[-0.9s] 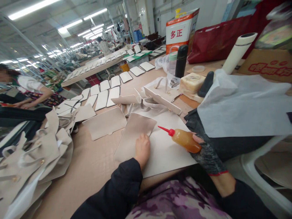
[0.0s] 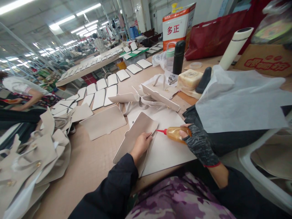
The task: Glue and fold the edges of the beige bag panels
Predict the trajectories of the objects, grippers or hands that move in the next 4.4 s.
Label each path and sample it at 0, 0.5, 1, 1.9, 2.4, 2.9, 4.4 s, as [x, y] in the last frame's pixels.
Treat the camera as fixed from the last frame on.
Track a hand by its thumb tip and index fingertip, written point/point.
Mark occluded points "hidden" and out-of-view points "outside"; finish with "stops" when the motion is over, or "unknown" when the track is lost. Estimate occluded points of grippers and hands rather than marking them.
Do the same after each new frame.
glue bottle with red nozzle: [177, 134] [176, 133] [175, 138] [170, 159] [167, 167] [191, 134] [186, 138]
left hand: [151, 137]/[153, 134] [150, 138]/[153, 134] [150, 138]/[153, 134] [151, 138]/[153, 134] [151, 138]/[153, 134] [151, 145]/[154, 145] [147, 150]/[152, 146]
right hand: [181, 130]/[183, 127] [179, 129]/[180, 127] [179, 134]/[180, 132] [174, 153]/[174, 150] [170, 159]/[170, 156] [195, 137]/[187, 131] [191, 137]/[184, 136]

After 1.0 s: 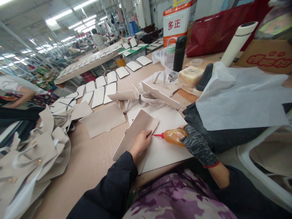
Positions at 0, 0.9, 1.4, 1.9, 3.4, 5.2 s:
glue bottle with red nozzle: [174, 136] [169, 157] [167, 164] [191, 132] [185, 136] hidden
beige bag panel: [136, 139] [136, 139] [136, 139] [137, 139] [137, 140] [114, 108]
left hand: [150, 136]/[153, 132] [150, 136]/[153, 132] [151, 136]/[153, 132] [150, 143]/[154, 143] [146, 148]/[151, 144] [103, 119]/[100, 116]
right hand: [179, 132]/[179, 130] [173, 151]/[173, 148] [170, 156]/[169, 153] [194, 135]/[187, 129] [191, 135]/[183, 133] unknown

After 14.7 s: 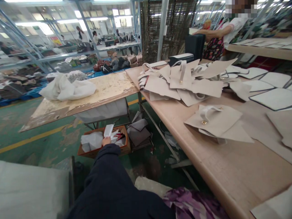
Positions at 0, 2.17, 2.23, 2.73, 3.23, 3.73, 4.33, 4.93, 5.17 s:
beige bag panel: [218, 122] [224, 93] [233, 90] outside outside [279, 168] [271, 166] [267, 168] [269, 169]

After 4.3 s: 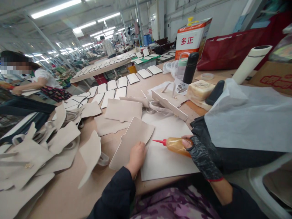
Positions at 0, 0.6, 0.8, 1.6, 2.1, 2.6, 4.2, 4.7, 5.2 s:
glue bottle with red nozzle: [178, 145] [170, 135] [170, 134] [169, 141] [168, 154] [166, 165] hidden hidden [187, 146]
beige bag panel: [132, 144] [133, 146] [134, 145] [133, 145] [134, 145] [134, 145] [125, 121] [121, 128] [121, 128]
beige bag panel: [90, 156] [90, 156] [90, 156] [90, 156] [90, 156] [90, 156] [90, 156] [86, 154] [139, 159]
left hand: [143, 148]/[145, 149] [143, 146]/[146, 144] [143, 146]/[146, 144] [144, 147]/[147, 144] [144, 147]/[146, 144] [145, 147]/[146, 145] [112, 128]/[101, 121] [74, 163]/[78, 154] [97, 142]/[102, 139]
right hand: [184, 139]/[184, 139] [174, 132]/[173, 129] [174, 131]/[175, 129] [173, 135]/[174, 134] [172, 147]/[173, 146] [170, 156]/[170, 155] unknown

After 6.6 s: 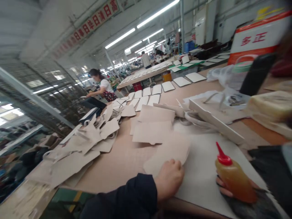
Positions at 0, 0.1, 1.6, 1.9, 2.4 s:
glue bottle with red nozzle: [231, 176] [231, 176] [233, 169] stops
left hand: [176, 172]/[177, 172] [186, 179]/[187, 176] [187, 156]/[194, 155] [188, 156]/[194, 154] [189, 157]/[194, 155]

